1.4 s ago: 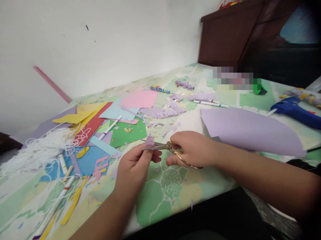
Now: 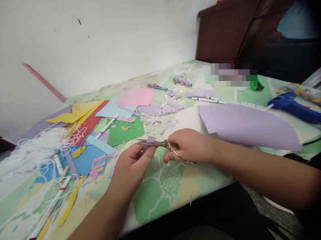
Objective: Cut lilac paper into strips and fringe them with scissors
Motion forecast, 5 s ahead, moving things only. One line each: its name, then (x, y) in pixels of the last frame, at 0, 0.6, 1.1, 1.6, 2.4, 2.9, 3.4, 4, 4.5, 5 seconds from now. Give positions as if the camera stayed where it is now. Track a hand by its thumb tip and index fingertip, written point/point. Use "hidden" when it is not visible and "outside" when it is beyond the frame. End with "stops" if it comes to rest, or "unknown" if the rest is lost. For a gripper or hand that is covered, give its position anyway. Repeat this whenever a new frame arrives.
left hand: (155, 147)/(156, 148) (154, 146)/(158, 151) (154, 146)/(157, 151) (150, 145)/(155, 149) (155, 145)/(158, 150) (154, 147)/(159, 155) (154, 147)/(158, 157) (150, 149)/(157, 156) (154, 149)/(160, 157) (154, 148)/(157, 152)

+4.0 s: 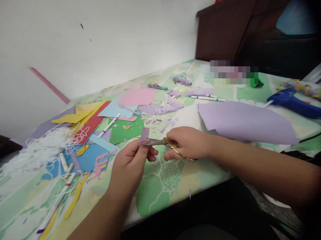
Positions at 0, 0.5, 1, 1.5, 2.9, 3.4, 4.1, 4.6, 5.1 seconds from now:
narrow lilac paper strip: (144, 136) (150, 137) (150, 136) (151, 138) (149, 135) (147, 135) (147, 136) (149, 134) (149, 134)

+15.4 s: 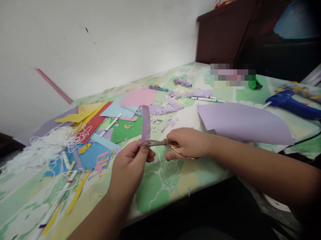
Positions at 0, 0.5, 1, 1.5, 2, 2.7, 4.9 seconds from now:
gold-handled scissors: (165, 143) (165, 143) (166, 142) (166, 144) (166, 143) (166, 142) (199, 74)
narrow lilac paper strip: (146, 124) (153, 126) (149, 127) (151, 127) (155, 128) (148, 130) hidden
right hand: (165, 159)/(174, 150) (164, 160)/(175, 150) (164, 158)/(175, 149) (167, 160)/(175, 150) (166, 160)/(176, 151) (166, 158)/(176, 150) (193, 78)/(192, 80)

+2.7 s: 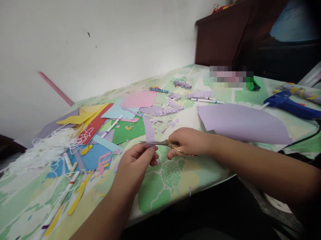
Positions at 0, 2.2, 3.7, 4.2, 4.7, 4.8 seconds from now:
gold-handled scissors: (167, 143) (199, 77) hidden outside outside (319, 180)
large lilac paper sheet: (243, 123) (243, 123) (232, 148) (244, 151) (231, 144) (224, 140)
right hand: (167, 158)/(177, 150) (193, 80)/(192, 82) unknown

